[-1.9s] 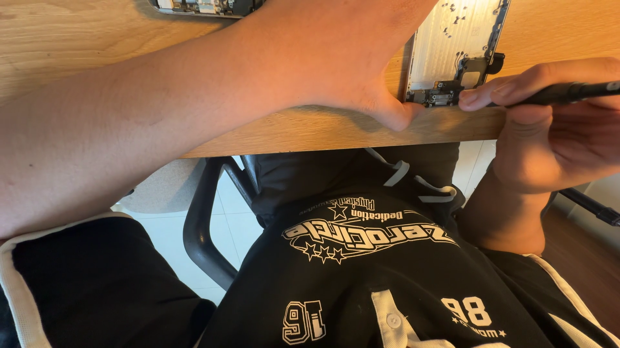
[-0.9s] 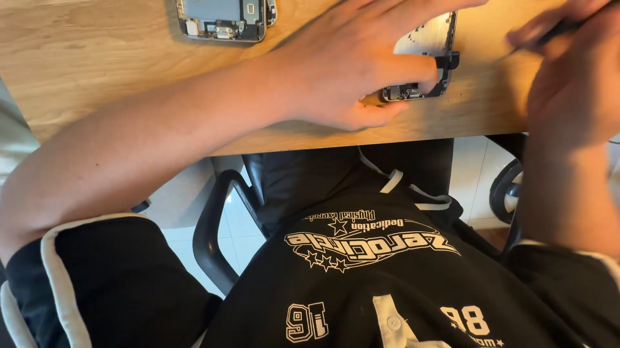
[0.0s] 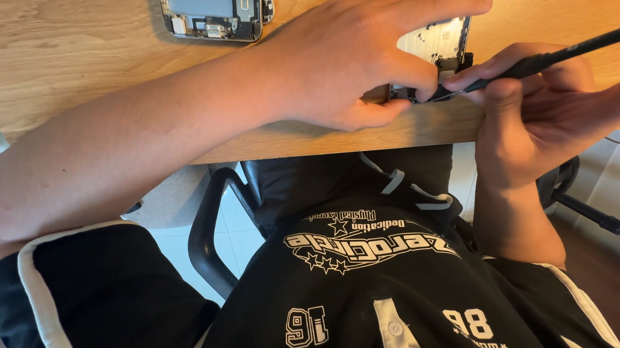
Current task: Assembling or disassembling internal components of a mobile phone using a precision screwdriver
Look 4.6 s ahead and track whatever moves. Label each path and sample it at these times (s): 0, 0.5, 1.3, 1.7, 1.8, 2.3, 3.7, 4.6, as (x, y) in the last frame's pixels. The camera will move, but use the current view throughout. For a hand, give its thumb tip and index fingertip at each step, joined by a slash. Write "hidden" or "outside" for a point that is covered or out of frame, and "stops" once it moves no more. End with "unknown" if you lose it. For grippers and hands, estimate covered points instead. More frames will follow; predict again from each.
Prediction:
black precision screwdriver: (535, 64) (533, 65) (531, 62) (524, 74) (513, 93) (518, 99) (516, 84) (513, 78)
left hand: (403, 102)/(417, 101) (403, 96)/(415, 103) (404, 101)/(416, 102) (403, 97)/(406, 99) (399, 99)/(402, 98) (403, 97)/(398, 97) stops
right hand: (504, 71)/(588, 50) (504, 73)/(561, 51) (499, 72)/(513, 71) (496, 73)/(472, 82) (465, 101)/(530, 78) (475, 98)/(561, 84) (473, 85)/(455, 93) (474, 82)/(456, 86)

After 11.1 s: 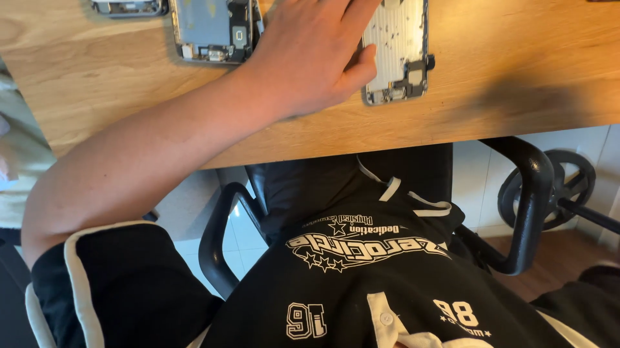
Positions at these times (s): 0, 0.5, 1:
left hand: (372, 52)/outside (365, 17)/(344, 4) unknown

